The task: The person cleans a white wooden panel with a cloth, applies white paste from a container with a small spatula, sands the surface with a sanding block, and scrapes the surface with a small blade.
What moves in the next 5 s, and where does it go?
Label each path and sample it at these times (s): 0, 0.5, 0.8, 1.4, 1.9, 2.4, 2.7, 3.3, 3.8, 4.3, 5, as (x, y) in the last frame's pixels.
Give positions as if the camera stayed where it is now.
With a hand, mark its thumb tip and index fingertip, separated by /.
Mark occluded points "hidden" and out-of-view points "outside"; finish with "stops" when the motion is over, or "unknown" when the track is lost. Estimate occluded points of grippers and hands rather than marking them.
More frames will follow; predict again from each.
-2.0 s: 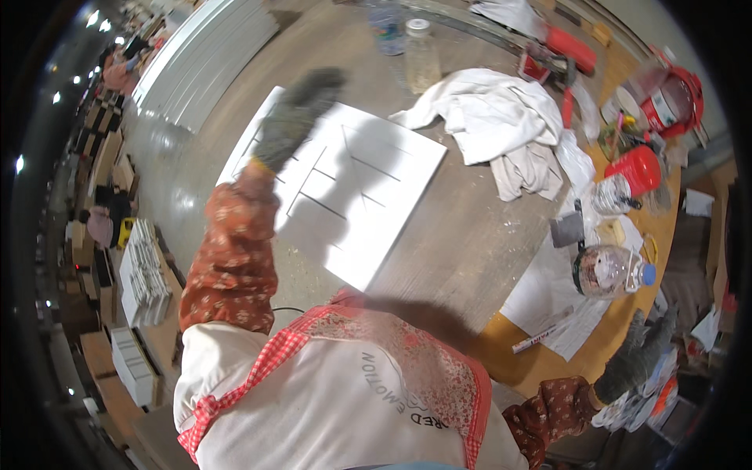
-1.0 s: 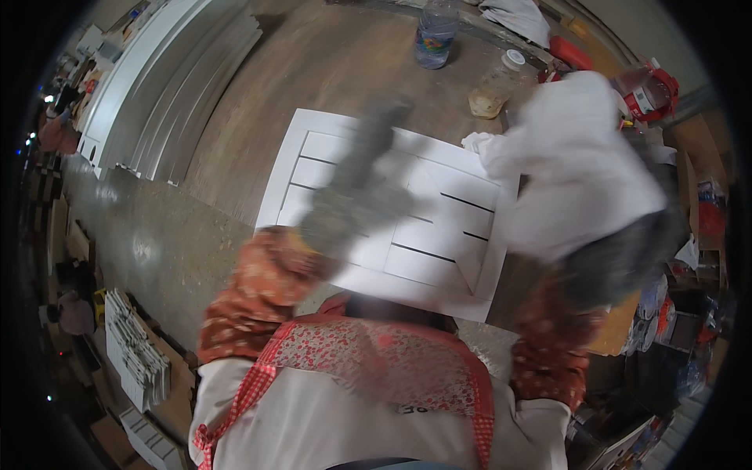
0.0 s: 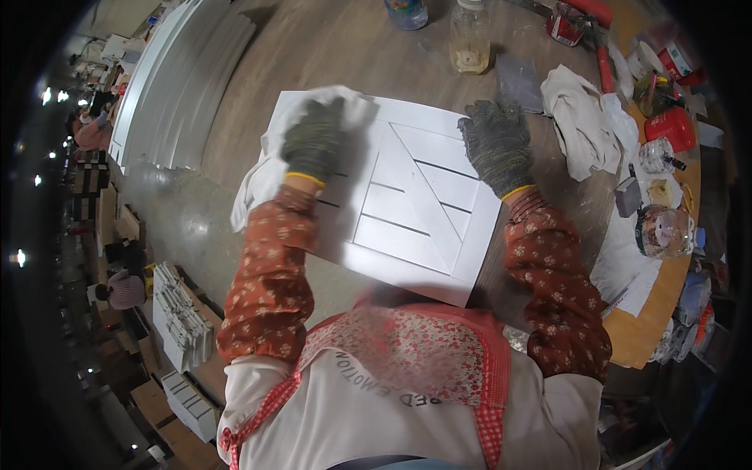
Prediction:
white wooden panel with grooves: (376, 188) (369, 188) (378, 190) (379, 190) (378, 186) (378, 186) (375, 188) (381, 187) (379, 178) (382, 177) (387, 177)
white wiping cloth: (288, 141) (285, 149) (343, 122) (379, 160) (379, 173) (303, 152) (288, 160) (304, 159) (388, 215) (474, 226) (493, 260)
left hand: (351, 135)/(348, 105) (321, 166)/(310, 116) (398, 151)/(381, 123) (436, 202)/(431, 172) (427, 205)/(439, 181) (339, 177)/(355, 142) (329, 180)/(342, 147) (369, 159)/(367, 130) (463, 216)/(457, 181) (280, 162)/(256, 145) (291, 190)/(276, 193)
right hand: (470, 126)/(472, 115) (483, 135)/(479, 118) (478, 134)/(475, 120) (480, 132)/(478, 125) (480, 133)/(479, 123) (482, 130)/(479, 124) (483, 130)/(480, 122) (486, 131)/(480, 119) (486, 128)/(486, 106) (502, 179)/(522, 136) (513, 207)/(532, 185)

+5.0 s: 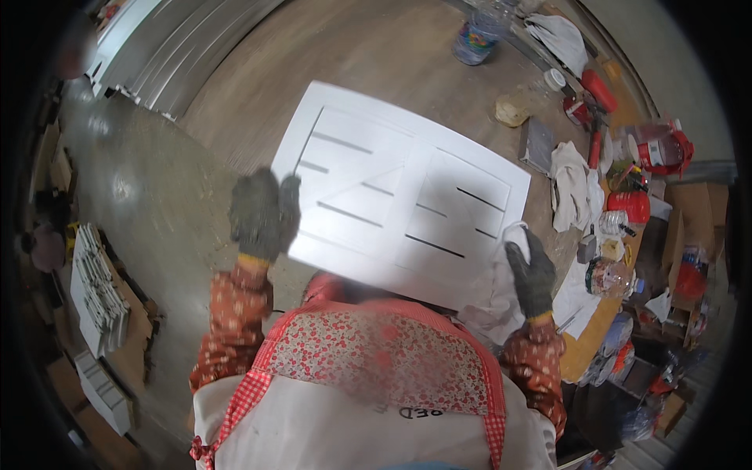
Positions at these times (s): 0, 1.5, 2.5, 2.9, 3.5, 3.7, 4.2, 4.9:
white wooden panel with grooves: (402, 194) (347, 212) (340, 212) (339, 210) (351, 208) (352, 197) (367, 177) (366, 156)
white wiping cloth: (499, 288) (463, 224) (408, 179) (412, 183) (451, 186) (439, 202) (477, 220) (490, 213)
left hand: (291, 183)/(269, 182) (276, 276)/(268, 271) (290, 279)/(273, 266) (288, 277)/(274, 266) (282, 273)/(275, 264) (269, 259)/(260, 241) (292, 269)/(275, 245) (229, 222)/(220, 211)
right hand: (514, 245)/(529, 229) (399, 206)/(404, 184) (321, 169)/(326, 170) (323, 179)/(323, 176) (347, 190)/(349, 182) (378, 189)/(383, 170) (445, 221)/(460, 179) (502, 188)/(515, 162)

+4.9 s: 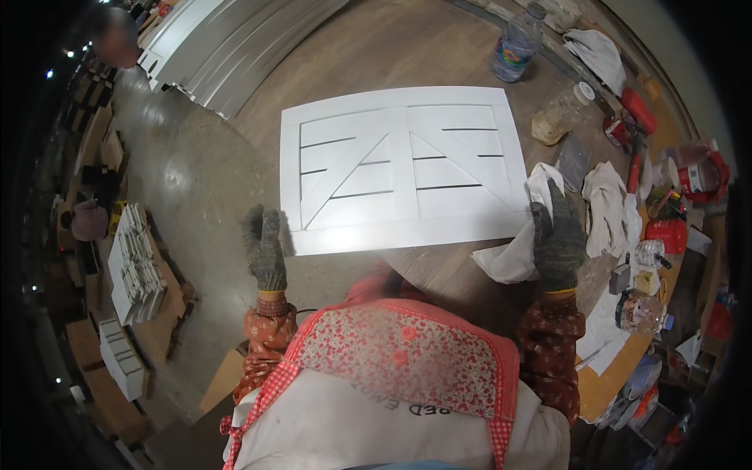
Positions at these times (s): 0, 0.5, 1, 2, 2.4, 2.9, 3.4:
white wiping cloth: (525, 235) (512, 227) (523, 290) (529, 303) stops
small metal blade: (660, 260) (660, 260) (660, 260) (654, 259) (651, 259) (661, 222) (447, 125)
left hand: (271, 216)/(264, 206) (317, 154)/(293, 132) (292, 154)/(288, 129) (285, 154)/(279, 135) (284, 157)/(280, 136) (292, 154)/(287, 133) (301, 153)/(294, 131)
right hand: (534, 207)/(548, 181) (501, 196)/(507, 168) (564, 270)/(584, 247) (654, 268)/(660, 261) (656, 260)/(660, 259) (670, 250)/(667, 240) (476, 127)/(464, 132)

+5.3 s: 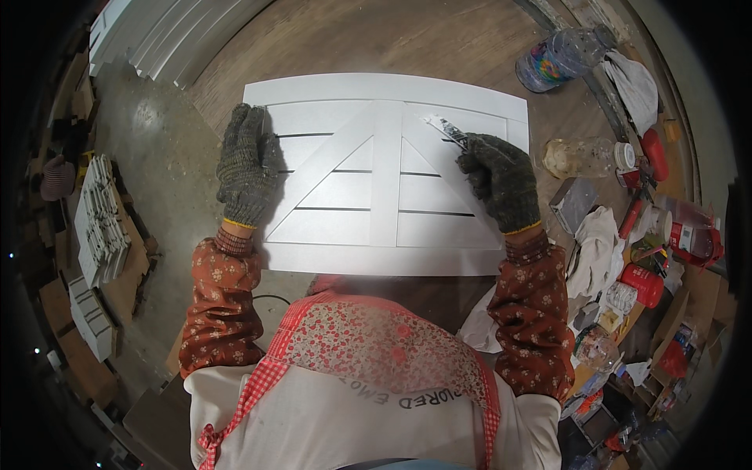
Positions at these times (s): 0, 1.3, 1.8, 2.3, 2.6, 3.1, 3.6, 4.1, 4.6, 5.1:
small metal blade: (447, 128) (442, 124) (444, 125) (444, 124) (418, 128) (400, 129) (404, 122) (399, 113) (398, 104) (398, 115)
right hand: (482, 143)/(465, 144) (479, 137)/(461, 146) (478, 139)/(462, 148) (479, 138)/(463, 144) (451, 139)/(439, 141) (427, 131)/(422, 141) (433, 148)/(429, 130) (420, 104)/(423, 105) (414, 93)/(415, 89) (416, 100)/(418, 91)

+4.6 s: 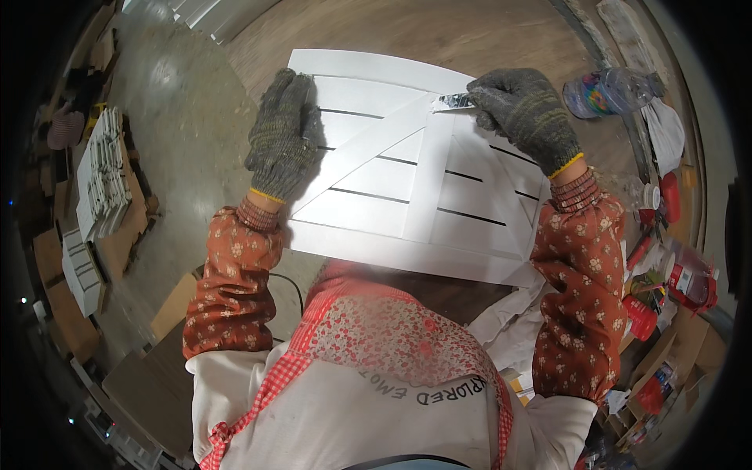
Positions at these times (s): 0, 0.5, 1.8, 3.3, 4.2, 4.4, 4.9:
white wooden panel with grooves: (428, 164) (427, 168) (407, 139) (425, 216) (406, 207) (401, 207) (402, 199)
white wiping cloth: (508, 323) (508, 323) (508, 323) (507, 271) (482, 246) (490, 239) (500, 236)
left hand: (309, 110)/(306, 79) (308, 110)/(306, 81) (261, 142)/(240, 119) (306, 224)/(317, 209) (298, 208)/(301, 192) (294, 208)/(301, 198) (287, 205)/(295, 191)
right hand: (473, 95)/(472, 91) (471, 102)/(472, 93) (630, 320)/(648, 317) (507, 194)/(497, 165) (479, 158)/(466, 137) (476, 160)/(463, 139) (476, 158)/(459, 140)

